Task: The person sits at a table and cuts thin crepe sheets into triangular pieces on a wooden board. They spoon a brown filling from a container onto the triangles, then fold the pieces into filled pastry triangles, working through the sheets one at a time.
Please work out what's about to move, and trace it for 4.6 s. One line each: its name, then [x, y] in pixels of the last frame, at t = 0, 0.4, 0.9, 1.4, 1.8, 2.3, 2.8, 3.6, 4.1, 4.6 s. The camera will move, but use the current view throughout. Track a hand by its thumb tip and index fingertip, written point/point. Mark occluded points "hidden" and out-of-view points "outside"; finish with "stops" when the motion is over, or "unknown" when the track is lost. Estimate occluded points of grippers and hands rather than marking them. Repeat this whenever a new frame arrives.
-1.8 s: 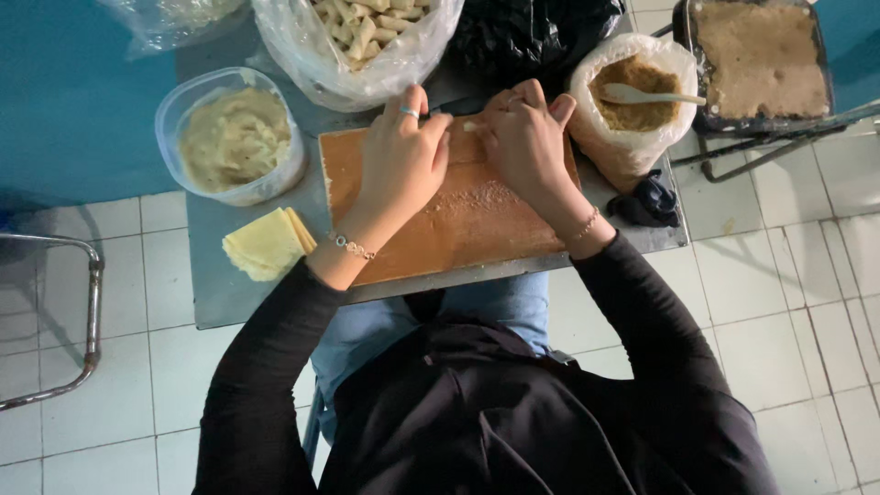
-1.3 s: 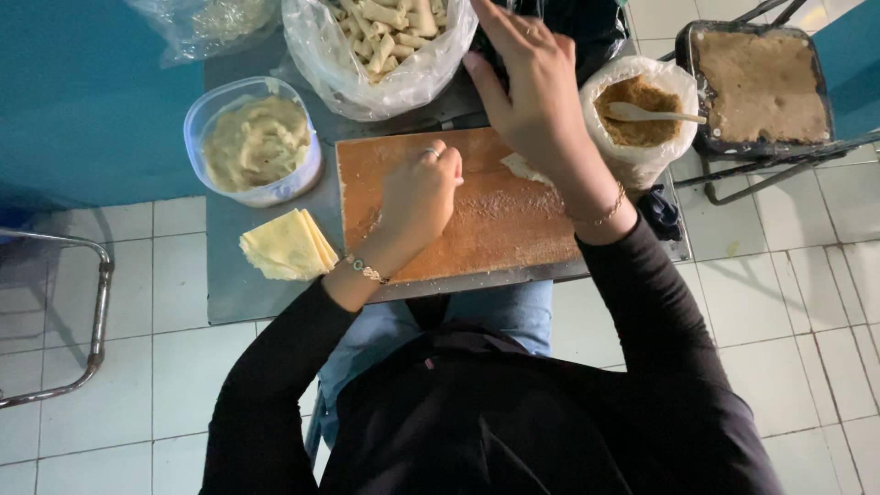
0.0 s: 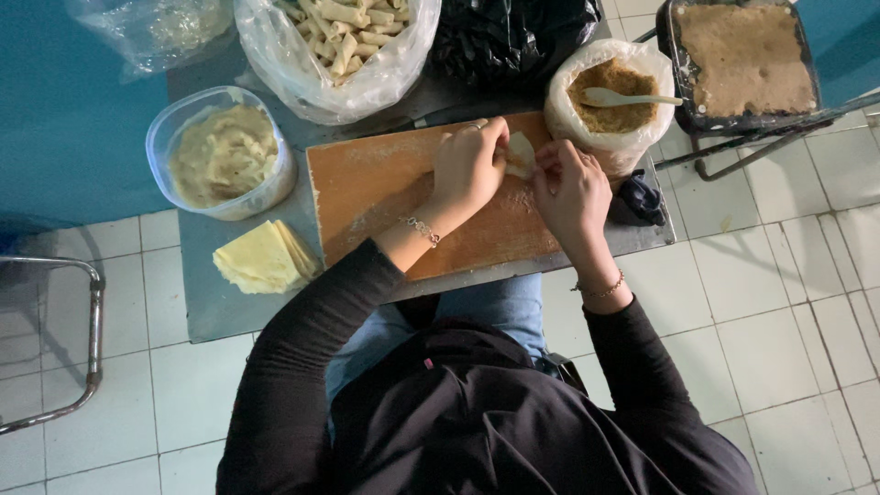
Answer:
left hand: [498, 149]/[501, 142] [506, 151]/[521, 135] [507, 160]/[513, 148] [514, 176]/[511, 162] [513, 162]/[512, 157] [505, 152]/[505, 156] [508, 160]/[501, 156] [503, 150]/[499, 150] [500, 146]/[494, 152] [495, 154]/[493, 149]
right hand: [535, 167]/[542, 157] [540, 165]/[558, 134] [524, 179]/[537, 135] [517, 186]/[535, 146] [521, 165]/[532, 165] [531, 168]/[522, 161] [517, 168]/[523, 162] [523, 164]/[525, 153] [527, 162]/[525, 154] [534, 159]/[526, 146]

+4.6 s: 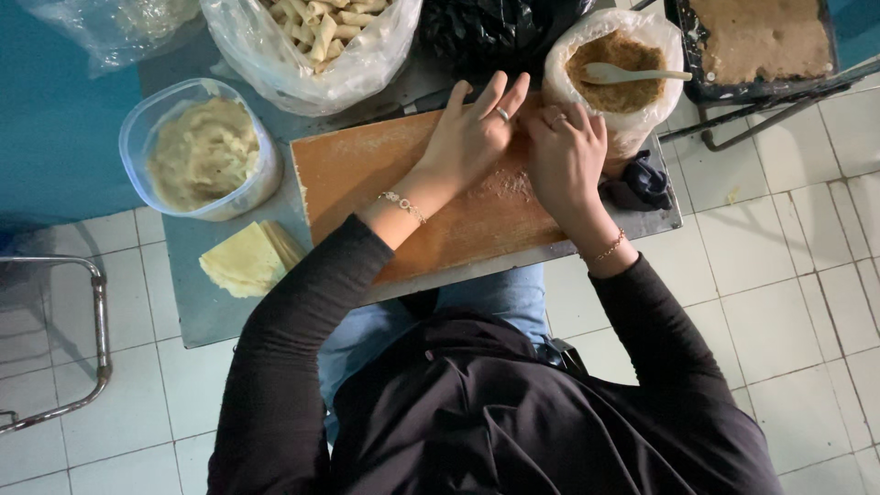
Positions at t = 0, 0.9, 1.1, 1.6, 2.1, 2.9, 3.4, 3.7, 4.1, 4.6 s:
small stack of crepe sheets: hidden hidden hidden [268, 236] [266, 244] [398, 232] [383, 233] [393, 235] [411, 230] [416, 247]
triangular crepe sheet: hidden hidden hidden hidden hidden hidden [553, 160] [528, 206] [528, 222] [528, 222]
left hand: [494, 129]/[492, 124] [282, 234]/[296, 213] [232, 242]/[223, 221] [262, 233]/[241, 231] [252, 240]/[234, 241] [398, 240]/[382, 205] [367, 234]/[350, 206] [379, 235]/[366, 208] [396, 235]/[391, 207] [428, 253]/[408, 219]
right hand: [534, 134]/[527, 120] [528, 90]/[531, 88] [478, 193]/[479, 187] [457, 137]/[454, 54] [419, 222]/[408, 202] [436, 225]/[424, 216] [580, 164]/[580, 170] [550, 215]/[546, 209] [512, 237]/[517, 214] [437, 253]/[439, 233]

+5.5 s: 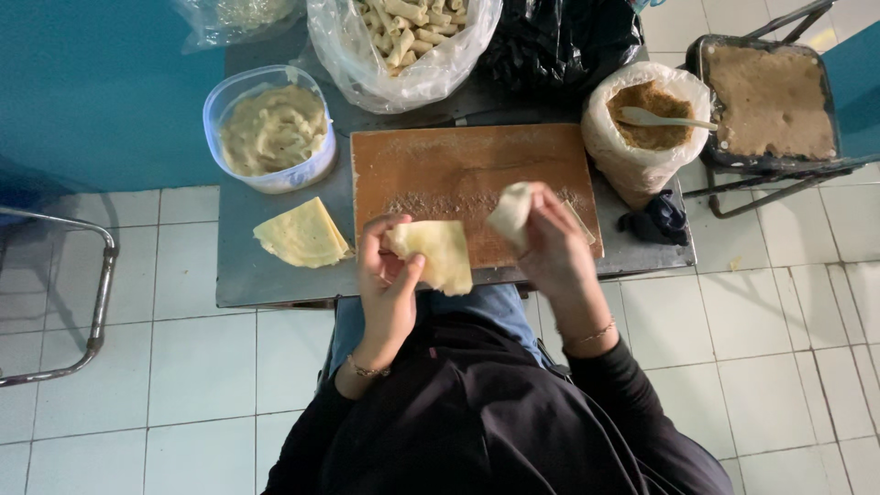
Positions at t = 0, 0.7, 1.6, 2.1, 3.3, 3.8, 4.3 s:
small stack of crepe sheets: [435, 252] [435, 239] [432, 242] [435, 245] [455, 263] [460, 256] [405, 242]
triangular crepe sheet: hidden hidden hidden hidden hidden [535, 213] [486, 204]
left hand: [422, 258]/[404, 218] [428, 251]/[412, 218] [437, 255]/[432, 220] [440, 256]/[436, 223] [453, 274]/[435, 236] [431, 273]/[404, 244] [380, 250]/[348, 226]
right hand: [540, 199]/[524, 197] [504, 247]/[515, 232] [448, 264]/[456, 240] [450, 262]/[460, 242] [466, 246]/[476, 238] [568, 185]/[563, 197] [464, 220]/[478, 220]

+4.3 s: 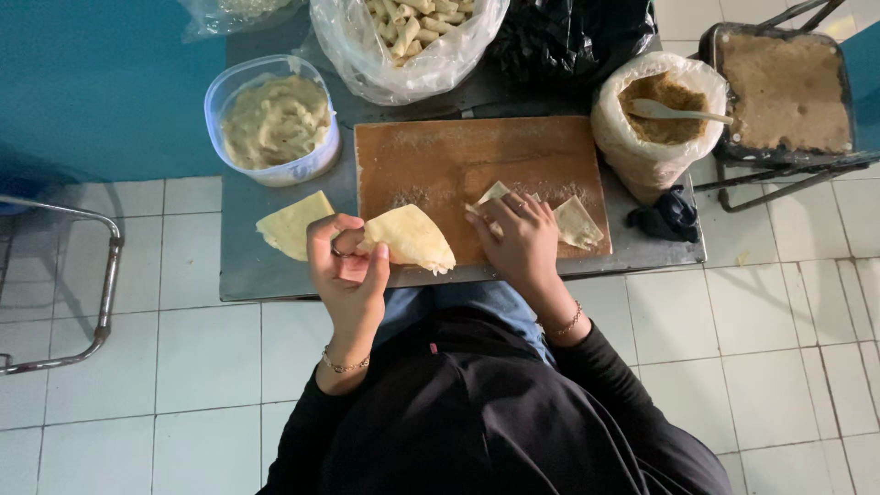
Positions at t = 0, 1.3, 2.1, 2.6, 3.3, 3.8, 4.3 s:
triangular crepe sheet: [492, 199] [478, 212] [480, 219] stops
right hand: [469, 215]/[484, 215] [453, 238]/[459, 234] [522, 239]/[524, 227] [538, 254]/[524, 237] [592, 225]/[606, 222] [592, 224]/[601, 215] [594, 216]/[603, 197]

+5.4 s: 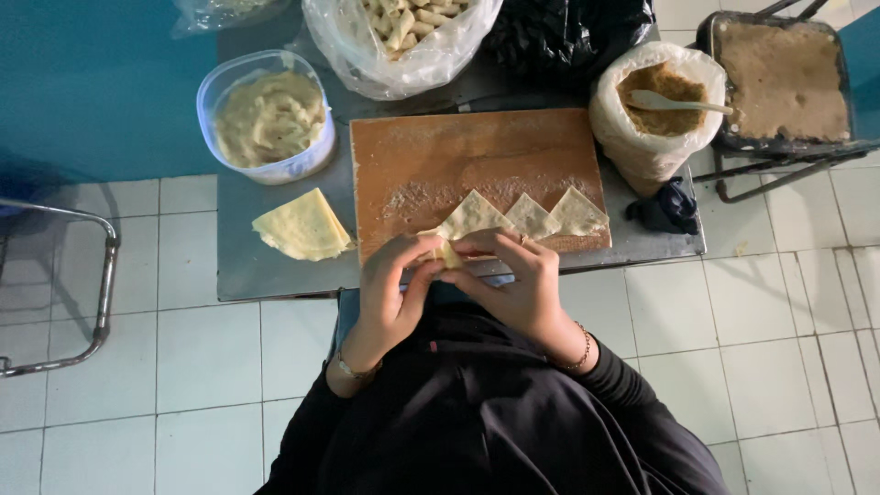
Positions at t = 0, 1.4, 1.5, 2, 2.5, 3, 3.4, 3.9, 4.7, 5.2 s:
small stack of crepe sheets: [443, 252] [433, 260] [434, 262] [431, 255] [336, 240] [337, 241] [400, 238] [419, 243] [424, 243] [435, 237]
triangular crepe sheet: hidden hidden [455, 244] [472, 223] [429, 213] [401, 225] [410, 216] stops
left hand: [437, 261]/[430, 239] [454, 255]/[421, 210] [451, 255]/[421, 212] [421, 246]/[395, 221] [331, 229]/[291, 214] [332, 229]/[292, 214] [402, 231]/[383, 207] [437, 255]/[406, 209] [447, 254]/[420, 210] [421, 243]/[416, 209]
right hand: [449, 271]/[463, 246] [469, 245]/[465, 242] [478, 236]/[471, 236] [519, 204]/[502, 201] [436, 232]/[429, 227] [415, 257]/[392, 246] [424, 276]/[438, 235] [448, 253]/[440, 240] [459, 253]/[448, 241] [464, 233]/[455, 231]

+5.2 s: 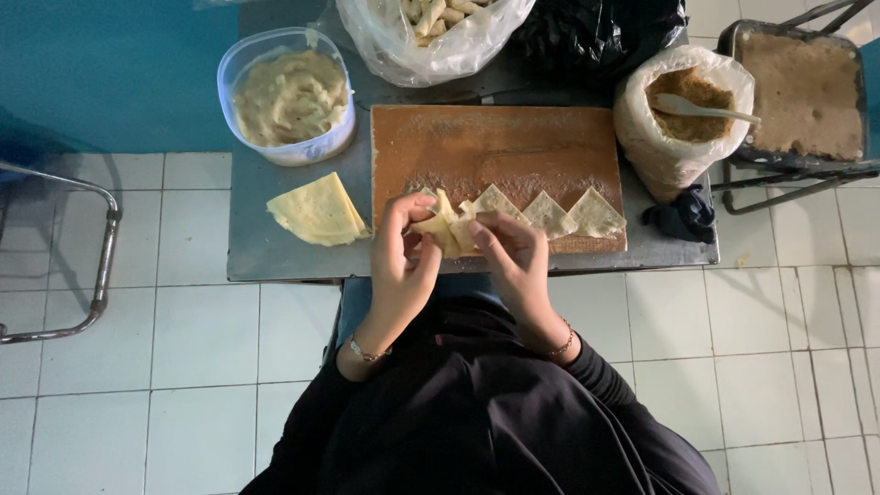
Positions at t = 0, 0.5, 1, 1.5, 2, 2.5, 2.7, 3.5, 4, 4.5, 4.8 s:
small stack of crepe sheets: [447, 230] [448, 241] [428, 229] [432, 231] [440, 222] [443, 225] [432, 230] [423, 225] [436, 218] [444, 229] [445, 226]
triangular crepe sheet: hidden [535, 191] [617, 105] [559, 142] [570, 144] stops
triangular crepe sheet: hidden hidden hidden hidden hidden hidden [490, 200] [505, 138] [510, 144] stops
left hand: [433, 235]/[430, 201] [421, 235]/[416, 196] [405, 227]/[394, 187] [422, 228]/[409, 196] [433, 237]/[424, 194] [448, 236]/[431, 196] [433, 226]/[413, 194] [420, 221]/[400, 194] [444, 226]/[425, 185] [450, 233]/[427, 185] [456, 240]/[432, 188]
right hand: [476, 228]/[466, 226] [568, 178]/[552, 178] [625, 123]/[617, 109] [543, 173]/[549, 161] [446, 252]/[463, 229] [472, 231]/[469, 227] [520, 185]/[509, 195] [501, 164]/[504, 157] [465, 254]/[470, 216] [464, 247]/[461, 221] [468, 244]/[457, 228]

